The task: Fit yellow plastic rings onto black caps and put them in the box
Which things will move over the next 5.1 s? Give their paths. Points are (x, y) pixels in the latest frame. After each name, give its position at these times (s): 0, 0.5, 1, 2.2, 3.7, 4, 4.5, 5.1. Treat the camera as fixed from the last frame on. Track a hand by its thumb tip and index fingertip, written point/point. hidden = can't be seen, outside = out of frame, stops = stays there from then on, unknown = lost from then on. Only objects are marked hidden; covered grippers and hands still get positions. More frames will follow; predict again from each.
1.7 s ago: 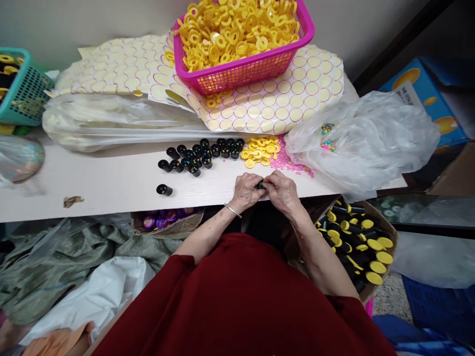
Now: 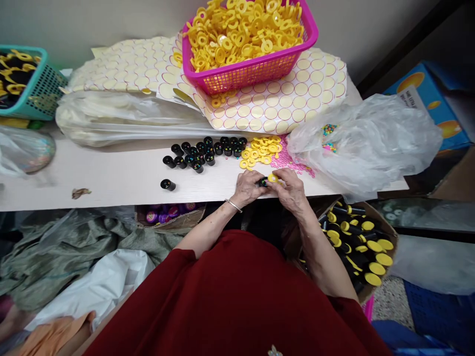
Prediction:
black plastic cap: (263, 183) (262, 184) (265, 185) (269, 182) (282, 246) (293, 255) (296, 252) (365, 226)
yellow plastic ring: (272, 178) (265, 181) (265, 181) (270, 179) (283, 244) (295, 254) (299, 251) (369, 224)
left hand: (267, 187)/(264, 182) (263, 187)/(264, 183) (258, 173)/(261, 178) (273, 170)/(265, 181) (284, 252)/(289, 241) (295, 261)/(297, 254) (292, 251)/(294, 249) (238, 156)/(235, 154)
right hand: (269, 180)/(269, 175) (263, 185)/(261, 177) (274, 173)/(267, 176) (265, 180)/(267, 178) (284, 259)/(288, 231) (292, 264)/(288, 240) (293, 254)/(287, 236) (353, 213)/(366, 221)

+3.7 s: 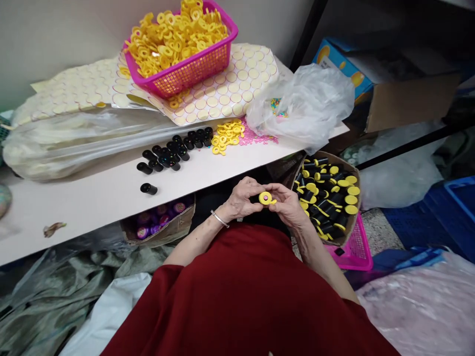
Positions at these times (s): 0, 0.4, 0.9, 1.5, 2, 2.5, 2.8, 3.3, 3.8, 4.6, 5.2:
black plastic cap: (265, 200) (278, 206) (281, 205) (331, 170) hidden hidden hidden hidden hidden hidden hidden
yellow plastic ring: (265, 198) (279, 205) (283, 203) (333, 167) hidden hidden hidden hidden hidden hidden hidden
black plastic cap: hidden hidden hidden hidden hidden (223, 148) (244, 155) stops
yellow plastic ring: hidden hidden hidden hidden hidden hidden hidden hidden hidden (245, 127) (258, 153)
left hand: (268, 204)/(270, 195) (281, 210)/(282, 206) (278, 206)/(279, 204) (207, 143)/(204, 142) (201, 144)/(196, 142) (218, 148)/(215, 142) (246, 159)/(246, 152) (251, 160)/(250, 155) (251, 161)/(251, 157) (251, 162)/(249, 155) (250, 162)/(247, 154)
right hand: (268, 207)/(266, 187) (277, 212)/(270, 196) (277, 204)/(270, 195) (319, 163)/(331, 166) (279, 146)/(275, 148) (269, 146)/(265, 149) (266, 147)/(265, 151) (251, 150)/(250, 154) (250, 150)/(248, 153) (248, 129)/(244, 134) (263, 153)/(261, 148)

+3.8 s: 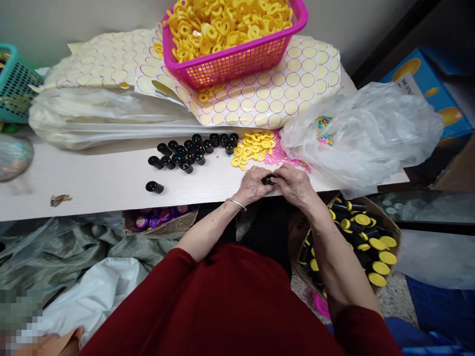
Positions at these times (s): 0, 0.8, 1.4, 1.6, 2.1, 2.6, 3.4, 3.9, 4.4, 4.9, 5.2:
black plastic cap: (268, 180) (269, 179) (267, 177) (269, 180) (266, 179) (266, 179) (266, 178) (273, 181) (274, 181) (268, 175) (280, 189)
yellow plastic ring: hidden (277, 144) (283, 178) (288, 180) (275, 177) (269, 176) (269, 175) (275, 177) (274, 179) (273, 173) (284, 186)
left hand: (272, 185)/(273, 180) (272, 186)/(272, 178) (271, 185)/(271, 175) (271, 186)/(272, 177) (272, 184)/(270, 180) (269, 183)/(270, 180) (263, 183)/(268, 166) (272, 174)/(272, 175) (274, 172)/(273, 174) (280, 179)/(268, 157) (294, 197)/(282, 175)
right hand: (276, 175)/(272, 178) (281, 149)/(274, 151) (289, 181)/(289, 174) (284, 184)/(284, 174) (276, 178)/(275, 172) (270, 180)/(268, 177) (272, 180)/(268, 176) (269, 178)/(268, 175) (276, 167)/(271, 173) (281, 165)/(275, 172) (297, 183)/(291, 187)

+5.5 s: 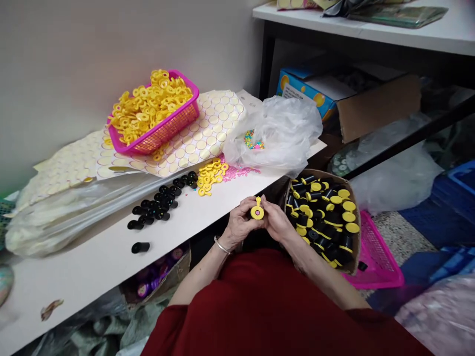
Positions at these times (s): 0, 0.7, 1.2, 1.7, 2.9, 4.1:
black plastic cap: (255, 215) (262, 230) (264, 234) (266, 231) hidden hidden
yellow plastic ring: (257, 212) (266, 228) (268, 235) (271, 229) (312, 187) hidden
black plastic cap: hidden hidden hidden hidden (192, 191) (203, 205)
left hand: (263, 221)/(261, 206) (267, 236)/(274, 229) (270, 240)/(275, 232) (277, 241)/(276, 229) (203, 192)/(199, 191) (207, 207)/(203, 202)
right hand: (260, 197)/(254, 205) (265, 236)/(254, 220) (266, 244)/(257, 228) (267, 235)/(256, 222) (308, 183)/(321, 185) (208, 196)/(210, 196)

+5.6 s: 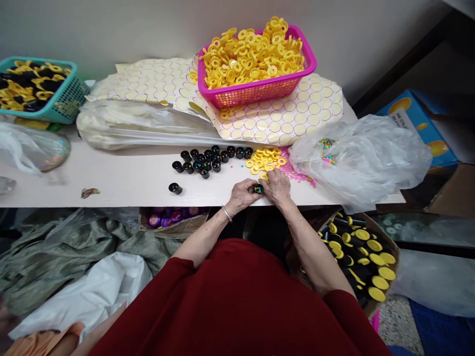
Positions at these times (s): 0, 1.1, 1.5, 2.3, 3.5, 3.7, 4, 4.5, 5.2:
yellow plastic ring: (264, 177) (274, 187) (276, 188) (276, 188) hidden hidden hidden hidden hidden
right hand: (262, 178)/(265, 176) (270, 188)/(271, 184) (301, 183)/(297, 183) (300, 179)/(296, 179) (271, 186)/(269, 189) (268, 188)/(264, 190) (270, 187)/(268, 186) (266, 184)/(264, 186) (261, 188)/(258, 192)

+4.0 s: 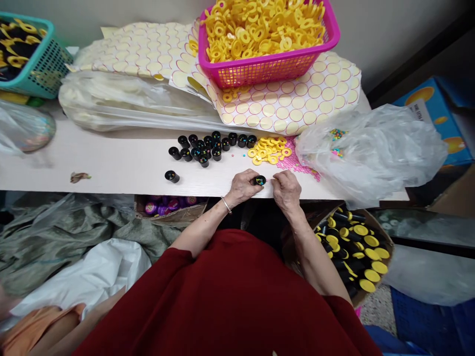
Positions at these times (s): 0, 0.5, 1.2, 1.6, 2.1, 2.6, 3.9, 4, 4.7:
yellow plastic ring: hidden hidden hidden (276, 181) (277, 178) (262, 179) stops
left hand: (259, 186)/(260, 182) (262, 185)/(259, 183) (259, 186)/(259, 184) (262, 186)/(261, 182) (262, 187)/(260, 182) (257, 185)/(260, 183) (265, 174)/(263, 178) stops
right hand: (273, 179)/(269, 178) (269, 175)/(266, 177) (263, 180)/(260, 183) (279, 179)/(277, 181) (271, 177)/(276, 176) (259, 182)/(259, 178) (265, 171)/(261, 178) (264, 171)/(261, 178) (263, 175)/(260, 177)

